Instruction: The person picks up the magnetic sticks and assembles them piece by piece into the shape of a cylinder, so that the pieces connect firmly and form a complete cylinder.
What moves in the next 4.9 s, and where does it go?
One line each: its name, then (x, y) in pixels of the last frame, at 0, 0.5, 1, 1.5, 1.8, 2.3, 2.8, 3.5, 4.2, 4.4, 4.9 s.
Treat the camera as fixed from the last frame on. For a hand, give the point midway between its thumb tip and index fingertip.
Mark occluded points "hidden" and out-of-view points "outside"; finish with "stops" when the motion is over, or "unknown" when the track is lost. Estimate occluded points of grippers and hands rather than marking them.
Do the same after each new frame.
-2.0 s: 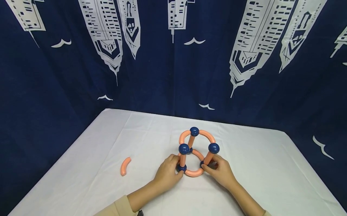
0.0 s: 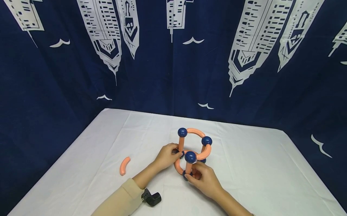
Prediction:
curved orange magnetic stick: (124, 165) (124, 165) (124, 165) (124, 165) (125, 165) (128, 163) (140, 156) (163, 149) (174, 142) (174, 142) (178, 143)
left hand: (186, 151) (179, 154) (150, 159) (133, 158) (133, 161) (135, 161) (149, 153) (171, 146) (180, 139) (180, 140) (183, 141)

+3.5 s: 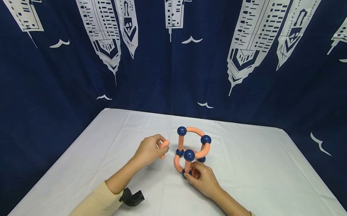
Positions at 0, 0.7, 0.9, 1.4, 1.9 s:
curved orange magnetic stick: (162, 148) (173, 140) (173, 141) (177, 141) (179, 142)
left hand: (170, 145) (179, 138) (180, 138) (182, 140) (184, 141)

